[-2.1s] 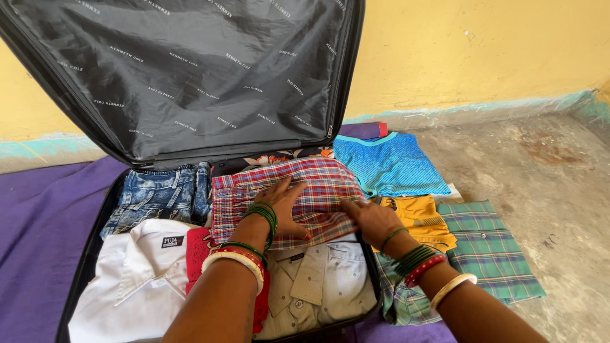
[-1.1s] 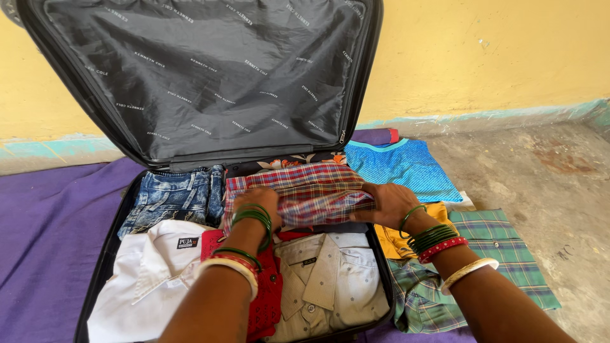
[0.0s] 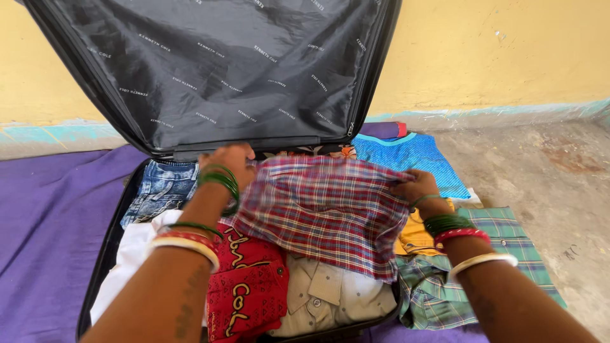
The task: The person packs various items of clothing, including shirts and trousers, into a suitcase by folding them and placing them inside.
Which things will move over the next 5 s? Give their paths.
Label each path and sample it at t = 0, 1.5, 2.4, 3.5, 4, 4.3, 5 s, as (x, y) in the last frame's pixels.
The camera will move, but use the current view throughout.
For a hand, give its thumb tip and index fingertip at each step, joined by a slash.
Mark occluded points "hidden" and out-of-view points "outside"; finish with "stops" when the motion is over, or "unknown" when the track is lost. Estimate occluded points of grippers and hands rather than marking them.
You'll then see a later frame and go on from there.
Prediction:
red plaid shorts: (319, 210) (317, 208) (313, 209) (314, 204) (306, 199) (302, 197) (307, 194)
left hand: (253, 170)/(250, 157) (295, 232)/(293, 173) (279, 230)/(271, 174) (323, 215)/(339, 182) (355, 228)/(348, 220) (357, 243)/(351, 221) (341, 215)/(330, 223)
right hand: (392, 190)/(395, 177) (362, 213)/(370, 184) (356, 211)/(360, 183) (386, 218)/(389, 197) (378, 275)/(360, 227) (374, 246)/(363, 229) (379, 219)/(385, 210)

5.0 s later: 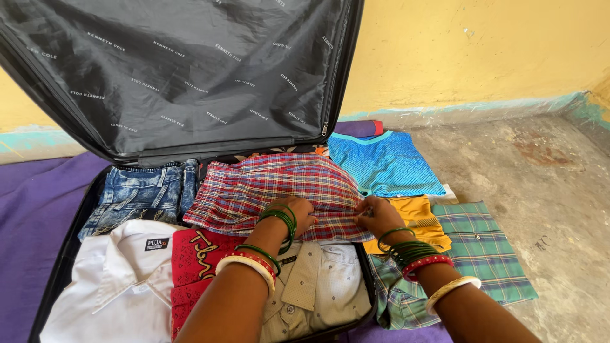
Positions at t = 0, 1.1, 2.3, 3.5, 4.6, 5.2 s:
red plaid shorts: (281, 197) (285, 201) (288, 211) (286, 206) (296, 203) (284, 204)
left hand: (315, 219)/(304, 227) (302, 238)/(298, 218) (230, 219)/(238, 205) (269, 192)/(270, 189) (291, 209)/(292, 196) (253, 212)/(258, 195)
right hand: (355, 220)/(361, 211) (340, 225)/(338, 215) (346, 243)/(344, 225) (325, 246)/(336, 234) (361, 212)/(356, 203) (342, 268)/(330, 234)

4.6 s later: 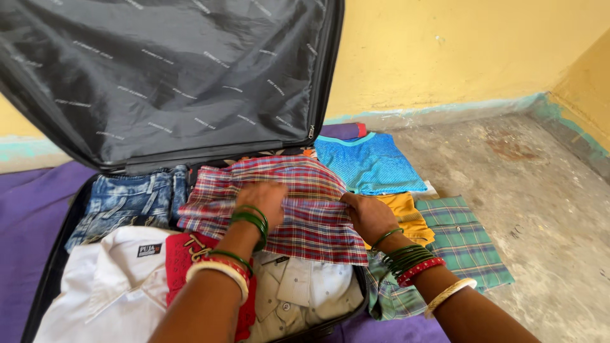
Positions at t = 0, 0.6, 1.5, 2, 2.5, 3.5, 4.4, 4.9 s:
red plaid shorts: (284, 206) (273, 207) (292, 164) (291, 228) (285, 240) (276, 237) (283, 233) (284, 235)
left hand: (280, 211)/(281, 199) (243, 216)/(247, 199) (254, 166)/(247, 155) (245, 179)/(237, 170) (272, 221)/(272, 184) (265, 229)/(269, 190) (266, 209)/(262, 175) (281, 220)/(286, 209)
right hand: (348, 211)/(342, 202) (332, 265)/(319, 233) (364, 145)/(359, 138) (356, 168)/(361, 163) (329, 212)/(333, 183) (277, 232)/(280, 203) (325, 202)/(324, 174) (315, 210)/(307, 177)

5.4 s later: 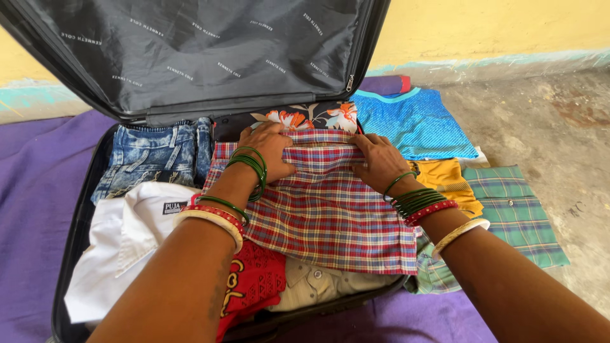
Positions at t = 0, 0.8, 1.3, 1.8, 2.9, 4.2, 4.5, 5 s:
red plaid shorts: (310, 198) (319, 210) (322, 201) (317, 106) (312, 157) (310, 169) (306, 169) (299, 170)
left hand: (293, 171)/(291, 141) (324, 171)/(328, 150) (330, 158)/(333, 127) (294, 91)/(292, 50) (232, 186)/(249, 164) (345, 197)/(355, 157) (344, 196)/(353, 157) (341, 198)/(349, 160)
right hand: (353, 169)/(353, 140) (342, 183)/(333, 137) (384, 177)/(385, 154) (426, 64)/(423, 48) (407, 199)/(389, 187) (377, 171)/(385, 168) (380, 174)/(385, 182) (378, 175)/(374, 184)

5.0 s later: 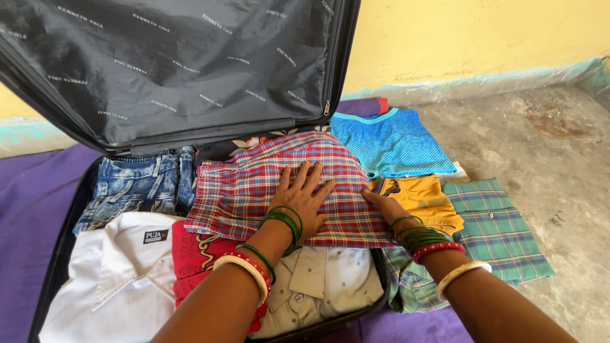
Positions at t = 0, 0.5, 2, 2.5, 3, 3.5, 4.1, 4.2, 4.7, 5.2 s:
red plaid shorts: (286, 191) (296, 194) (306, 190) (282, 199) (278, 193) (273, 193) (305, 192) (325, 187) (388, 181) (497, 201)
left hand: (327, 217)/(333, 179) (325, 218)/(331, 183) (284, 227)/(292, 187) (280, 194)/(273, 190) (246, 195)/(233, 183) (245, 197)/(218, 171) (303, 156)/(314, 100) (315, 163)/(332, 129) (385, 149)/(385, 125) (474, 217)/(450, 202)
right hand: (366, 192)/(363, 201) (369, 190)/(368, 191) (373, 166)/(376, 136) (300, 186)/(295, 175) (314, 189)/(317, 187) (295, 192)/(297, 184) (314, 169)/(304, 149) (337, 168)/(321, 146) (444, 175)/(437, 166) (522, 127)/(512, 122)

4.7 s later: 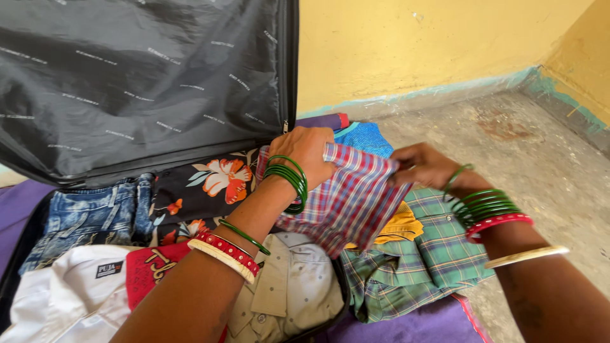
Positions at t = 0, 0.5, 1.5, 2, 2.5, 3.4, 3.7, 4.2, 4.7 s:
red plaid shorts: (338, 195) (442, 197) (371, 206) (358, 218) (363, 227) (369, 228) (365, 227) (386, 300) (386, 300)
left hand: (330, 166)/(329, 142) (423, 222)/(402, 210) (351, 216)/(339, 192) (349, 228)/(341, 202) (343, 243)/(343, 220) (341, 241)/(339, 229) (340, 240)/(338, 234) (331, 226)/(329, 192) (285, 160)/(263, 109)
right hand: (392, 184)/(386, 176) (457, 135)/(448, 131) (367, 259)/(361, 228) (340, 254)/(337, 235) (359, 243)/(358, 202) (378, 260)/(373, 215) (379, 255)/(374, 213) (353, 221)/(353, 189) (327, 155)/(325, 118)

